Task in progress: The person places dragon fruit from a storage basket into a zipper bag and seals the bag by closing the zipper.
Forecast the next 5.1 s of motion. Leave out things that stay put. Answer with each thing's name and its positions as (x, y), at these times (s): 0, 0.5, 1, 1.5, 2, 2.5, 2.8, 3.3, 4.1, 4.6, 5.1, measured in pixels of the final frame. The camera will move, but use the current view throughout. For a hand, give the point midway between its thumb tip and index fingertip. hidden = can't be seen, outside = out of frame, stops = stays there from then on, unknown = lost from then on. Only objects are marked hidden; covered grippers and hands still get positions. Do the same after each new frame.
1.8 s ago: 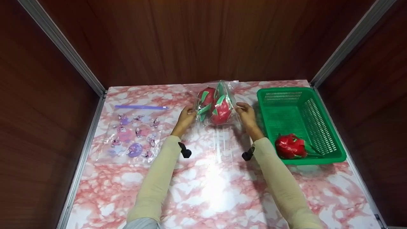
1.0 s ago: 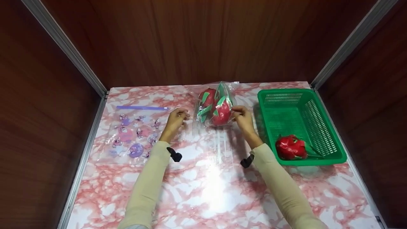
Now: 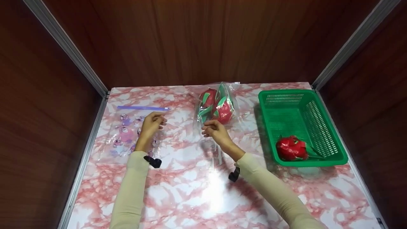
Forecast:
clear patterned bag with purple zipper: (134, 134) (134, 134) (134, 134) (134, 134) (134, 134) (141, 133) (146, 132) (150, 133) (155, 135) (157, 133) (159, 130)
left hand: (167, 113) (153, 118) (144, 121) (136, 125) (125, 131) (122, 133) (122, 133) (126, 134) (131, 131) (131, 129) (135, 125)
right hand: (208, 124) (196, 127) (189, 131) (184, 134) (180, 137) (179, 137) (179, 137) (181, 138) (184, 137) (187, 133) (190, 130)

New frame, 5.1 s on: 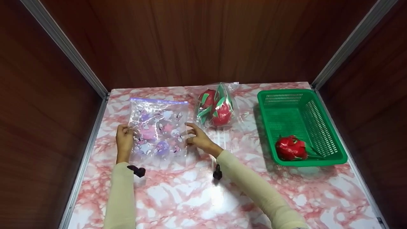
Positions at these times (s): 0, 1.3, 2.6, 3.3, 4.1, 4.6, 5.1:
clear patterned bag with purple zipper: (158, 131) (170, 127) (177, 125) (178, 123) (186, 126) (183, 130) (182, 131)
left hand: (135, 125) (147, 115) (154, 109) (160, 103) (185, 118) (193, 111) (192, 114)
right hand: (189, 130) (198, 120) (208, 107) (206, 113) (205, 117) (200, 121) (197, 123)

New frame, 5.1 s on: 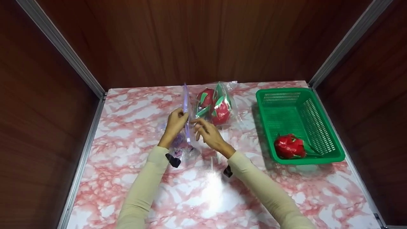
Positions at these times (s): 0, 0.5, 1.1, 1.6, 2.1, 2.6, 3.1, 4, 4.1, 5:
clear patterned bag with purple zipper: (181, 130) (183, 130) (188, 130) (191, 129) (187, 128) (186, 128) (186, 128) (189, 126) stops
left hand: (191, 113) (194, 116) (197, 117) (192, 114) (182, 113) (174, 111) (181, 111) (186, 109) stops
right hand: (196, 122) (199, 116) (202, 117) (210, 120) (216, 117) (220, 116) (217, 115) (217, 110) (218, 109) (227, 106)

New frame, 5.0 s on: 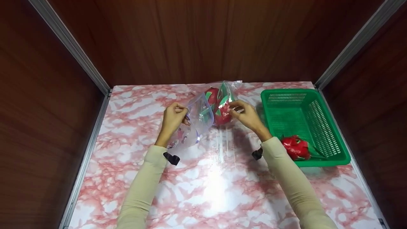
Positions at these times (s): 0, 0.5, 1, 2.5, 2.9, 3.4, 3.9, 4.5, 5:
right hand: (232, 106) (239, 103) (249, 102) (271, 105) (278, 107) (283, 112) (287, 117) (290, 124) (290, 131)

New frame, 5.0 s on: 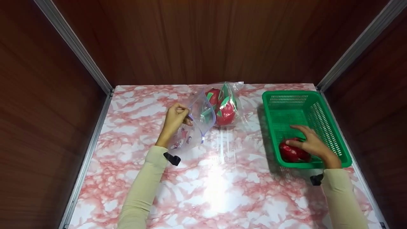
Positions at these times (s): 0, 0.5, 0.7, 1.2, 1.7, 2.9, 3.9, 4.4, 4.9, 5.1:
red dragon fruit: (294, 151) (294, 151) (294, 151) (293, 149) (292, 148) (292, 147) (291, 139) (290, 133) stops
right hand: (291, 132) (291, 137) (292, 139) (294, 143) (295, 145) (294, 145) (295, 136) (295, 131) stops

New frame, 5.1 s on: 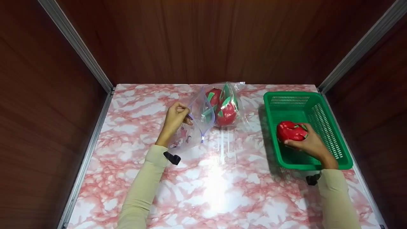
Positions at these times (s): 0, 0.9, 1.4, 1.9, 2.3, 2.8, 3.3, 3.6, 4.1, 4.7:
red dragon fruit: (292, 132) (292, 125) (291, 123) (289, 120) (287, 119) (285, 115) (282, 113) (280, 111) (274, 109) (262, 107)
right hand: (295, 130) (295, 123) (294, 121) (292, 118) (290, 117) (288, 113) (285, 111) (283, 110) (277, 107) (266, 105)

